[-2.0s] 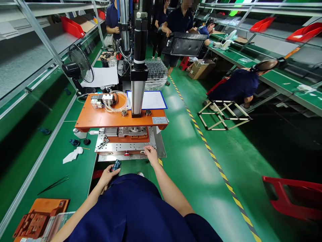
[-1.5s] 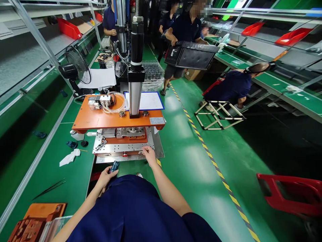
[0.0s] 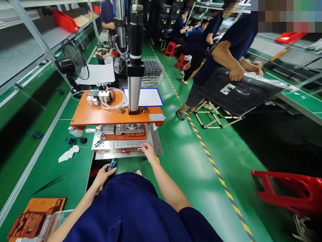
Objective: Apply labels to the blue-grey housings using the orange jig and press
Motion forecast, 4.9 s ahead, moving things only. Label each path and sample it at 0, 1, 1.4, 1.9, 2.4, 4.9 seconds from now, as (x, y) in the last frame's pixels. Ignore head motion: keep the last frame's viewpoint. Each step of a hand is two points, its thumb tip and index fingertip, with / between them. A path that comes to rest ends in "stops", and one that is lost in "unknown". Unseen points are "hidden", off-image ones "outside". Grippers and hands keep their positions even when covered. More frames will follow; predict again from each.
blue-grey housing: (112, 165) (113, 165) (114, 164) (114, 164) (114, 158) hidden
blue-grey housing: hidden hidden hidden hidden (134, 130) outside
left hand: (116, 168)/(114, 165) (117, 167)/(115, 165) (118, 167)/(115, 164) (118, 168)/(116, 165) (116, 162)/(116, 157) outside
right hand: (141, 144)/(141, 144) (141, 144)/(141, 145) (141, 143)/(141, 144) (141, 144)/(141, 145) (136, 132)/(136, 129) (41, 223)/(46, 220)

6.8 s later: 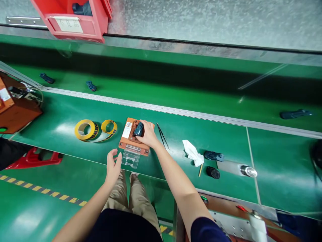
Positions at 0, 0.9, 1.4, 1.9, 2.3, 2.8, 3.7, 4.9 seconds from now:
black tweezers: (163, 136) (163, 135) (165, 135) (166, 135) (171, 135) (152, 129) (144, 122) (154, 125)
left hand: (122, 154)/(119, 150) (126, 133)/(127, 129) (89, 140)/(88, 131) (108, 126)/(111, 121) (119, 113)/(118, 112) (113, 125)/(111, 125) (119, 121)/(116, 119) (133, 150)/(137, 143)
right hand: (137, 137)/(139, 121) (163, 139)/(166, 139) (164, 139)/(167, 140) (164, 140)/(168, 140) (167, 140)/(173, 141) (145, 130)/(146, 129) (135, 124)/(138, 124) (146, 127)/(148, 127)

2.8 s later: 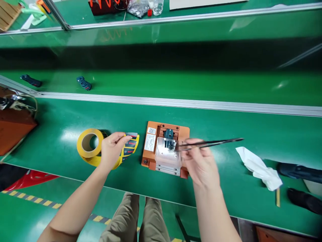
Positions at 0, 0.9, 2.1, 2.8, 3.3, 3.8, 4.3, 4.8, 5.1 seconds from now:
blue-grey housing: (169, 138) (169, 138) (169, 138) (169, 138) (169, 138) (169, 139) (167, 140) outside hidden
black tweezers: (210, 143) (192, 131) (205, 133) (248, 140) (208, 144) (215, 149) stops
clear hinged jig cover: (168, 155) (168, 155) (168, 155) (170, 155) (165, 187) stops
left hand: (130, 136)/(127, 136) (137, 129)/(130, 125) (165, 173)/(171, 161) (174, 165)/(172, 139) (159, 204)/(167, 204) (153, 184)/(157, 171) (152, 183)/(156, 170) outside/(197, 197) unknown
right hand: (191, 145)/(189, 141) (172, 135)/(174, 134) (188, 137)/(187, 136) (224, 136)/(223, 136) (207, 151)/(211, 143) (176, 151)/(167, 144) (163, 151)/(172, 138) outside unknown

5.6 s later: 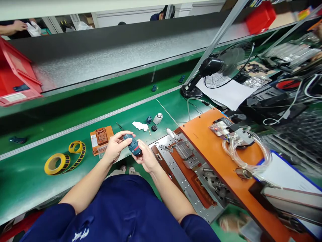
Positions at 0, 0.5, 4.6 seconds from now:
blue-grey housing: (133, 145) (119, 138) (161, 186)
left hand: (131, 139)/(132, 134) (125, 128)/(123, 135) (158, 188)/(159, 179)
right hand: (137, 140)/(134, 147) (124, 143)/(123, 140) (161, 180)/(163, 178)

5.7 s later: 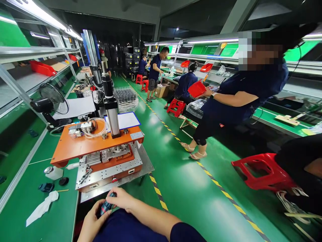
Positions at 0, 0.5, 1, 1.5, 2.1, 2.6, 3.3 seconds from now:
blue-grey housing: (108, 204) (108, 204) (110, 206) (111, 206) (115, 201) (116, 198) (113, 193)
left hand: (109, 210)/(107, 202) (110, 210)/(107, 201) (111, 212)/(109, 203) (113, 212)/(111, 203) (116, 207)/(114, 199) (118, 203)/(116, 196) (115, 198)/(112, 190)
right hand: (106, 201)/(106, 198) (106, 200)/(108, 199) (107, 201)/(109, 201) (109, 201)/(111, 200) (112, 196)/(114, 195) (113, 192)/(116, 193) (120, 175)/(119, 175)

